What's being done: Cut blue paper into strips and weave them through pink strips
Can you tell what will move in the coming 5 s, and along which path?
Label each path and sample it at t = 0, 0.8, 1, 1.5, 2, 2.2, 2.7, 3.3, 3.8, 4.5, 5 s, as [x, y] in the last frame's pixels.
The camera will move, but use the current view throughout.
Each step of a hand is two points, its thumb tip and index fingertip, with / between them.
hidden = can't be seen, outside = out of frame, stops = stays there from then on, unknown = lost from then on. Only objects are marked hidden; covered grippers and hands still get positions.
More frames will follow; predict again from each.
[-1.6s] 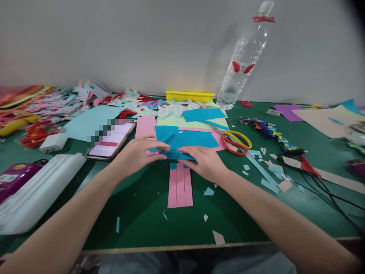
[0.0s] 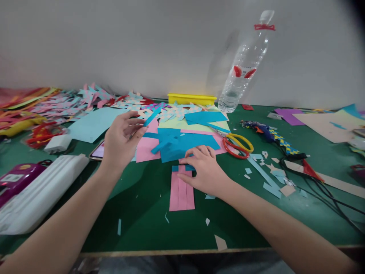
folded blue paper strip: [151, 119] [152, 121] [154, 121] [158, 129] [161, 133] [161, 135] [169, 139] [167, 130] [157, 133] [176, 141] [186, 154]
pink paper strips woven with blue: [182, 187] [184, 188] [185, 188] [185, 185] [187, 181] [189, 177] [194, 168] [201, 167] [204, 173] [203, 172] [199, 173]
left hand: [147, 129]/[139, 114] [149, 130]/[141, 115] [150, 131]/[143, 116] [155, 136]/[147, 120] [155, 139]/[151, 124] [156, 140]/[152, 125] [169, 148]/[166, 133] [164, 140]/[159, 126] [157, 132]/[152, 125] [177, 151]/[171, 139] [186, 161]/[185, 149]
right hand: [178, 176]/[180, 165] [180, 178]/[182, 170] [179, 178]/[182, 169] [182, 172]/[181, 162] [186, 165]/[185, 157] [189, 163]/[187, 154] [195, 155]/[195, 147] [205, 153]/[201, 142] [207, 155]/[202, 144] [205, 157]/[200, 148] [197, 160]/[196, 152]

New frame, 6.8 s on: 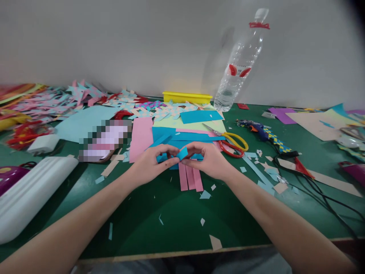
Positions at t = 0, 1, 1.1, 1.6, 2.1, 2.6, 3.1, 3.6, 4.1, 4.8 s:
folded blue paper strip: [181, 155] [172, 159] [171, 160] [168, 162] [169, 163] [169, 163] [171, 163] [172, 162] [172, 162] [177, 163]
left hand: [180, 158]/[178, 155] [172, 156]/[172, 156] [172, 158]/[171, 158] [164, 163]/[164, 165] [165, 164]/[165, 167] [166, 162]/[166, 163] [168, 161]/[167, 161] [169, 159]/[167, 158] [169, 160]/[168, 160] [172, 159]/[170, 157]
right hand: [183, 162]/[181, 154] [180, 185]/[184, 170] [180, 183]/[185, 171] [180, 176]/[182, 170] [182, 172]/[182, 170] [180, 169]/[178, 166] [185, 160]/[183, 162] [186, 170]/[189, 168] [187, 177]/[189, 168] [193, 160]/[193, 157]

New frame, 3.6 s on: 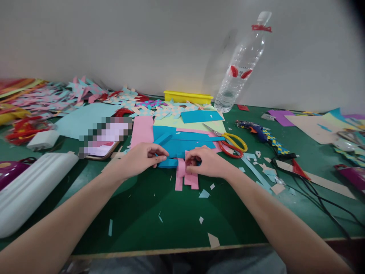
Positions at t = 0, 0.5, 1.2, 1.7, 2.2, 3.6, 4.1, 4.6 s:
folded blue paper strip: [172, 161] [173, 161] [177, 162] [180, 162] [182, 161] [184, 169] stops
left hand: [169, 158]/[168, 157] [170, 159]/[169, 159] [172, 158]/[170, 156] [167, 158]/[166, 151] [170, 169]/[168, 156] unknown
right hand: [186, 170]/[189, 167] [187, 176]/[189, 167] [193, 160]/[194, 157] [198, 158]/[199, 147] [192, 176]/[189, 151] unknown

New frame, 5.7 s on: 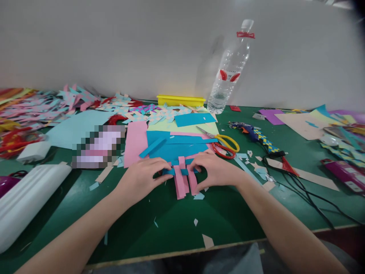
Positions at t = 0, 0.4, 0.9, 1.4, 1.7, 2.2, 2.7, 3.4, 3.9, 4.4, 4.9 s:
folded blue paper strip: [179, 172] [179, 173] [180, 174] [180, 173] [181, 174] [181, 173] [182, 174] [182, 172] [184, 172] stops
left hand: [171, 176]/[171, 171] [171, 178]/[170, 175] [171, 178]/[165, 179] [172, 178]/[166, 180] [171, 178]/[167, 178] [172, 178]/[168, 177] [172, 178]/[170, 177] [169, 176]/[168, 172] [173, 176]/[171, 175] [179, 178]/[176, 173] [174, 179]/[170, 174]
right hand: [195, 193]/[194, 176] [195, 191]/[194, 176] [196, 191]/[197, 176] [194, 189]/[193, 176] [194, 180]/[195, 177] [195, 177]/[193, 175] [196, 181]/[192, 174] [200, 194]/[184, 160] [199, 197]/[181, 164] [198, 195]/[181, 160] [198, 180]/[206, 175]

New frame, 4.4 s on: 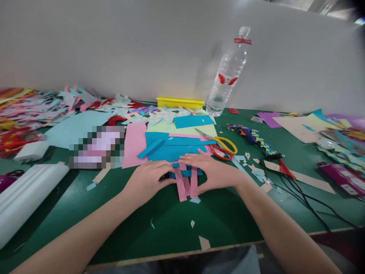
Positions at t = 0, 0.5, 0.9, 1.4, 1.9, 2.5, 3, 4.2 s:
folded blue paper strip: [184, 174] [184, 174] [184, 174] [185, 174] [183, 177] [182, 182] [181, 182] [178, 183]
pink paper strips woven with blue: [186, 180] [186, 180] [186, 180] [186, 180] [183, 183] [182, 188] stops
left hand: [176, 180]/[174, 174] [171, 180]/[168, 176] [172, 179]/[170, 176] [177, 187]/[183, 169] [178, 195]/[185, 173] [177, 198]/[182, 170] [177, 199]/[182, 168] [166, 189]/[155, 184]
right hand: [195, 196]/[179, 161] [196, 181]/[203, 176] [192, 180]/[196, 178] [197, 164]/[196, 162] [194, 183]/[193, 184] [195, 178]/[193, 167] [192, 177]/[187, 169] [191, 191]/[186, 168]

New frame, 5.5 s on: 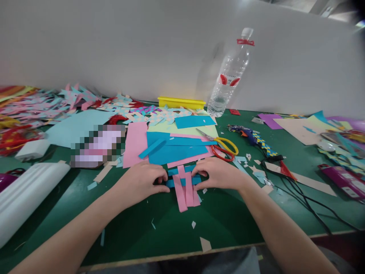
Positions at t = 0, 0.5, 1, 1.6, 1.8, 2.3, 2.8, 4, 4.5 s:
left hand: [170, 189]/[164, 184] [169, 189]/[164, 182] [174, 185]/[163, 178] [172, 186]/[180, 171] [172, 182]/[179, 169] [171, 185]/[171, 177] [173, 189]/[173, 176] [170, 202]/[178, 186] [170, 203]/[175, 187]
right hand: [194, 192]/[193, 180] [196, 186]/[200, 176] [194, 174]/[187, 160] [196, 184]/[184, 164] [195, 184]/[184, 165] [202, 192]/[188, 170] [197, 185]/[202, 180] [196, 191]/[196, 185] [195, 191]/[194, 195]

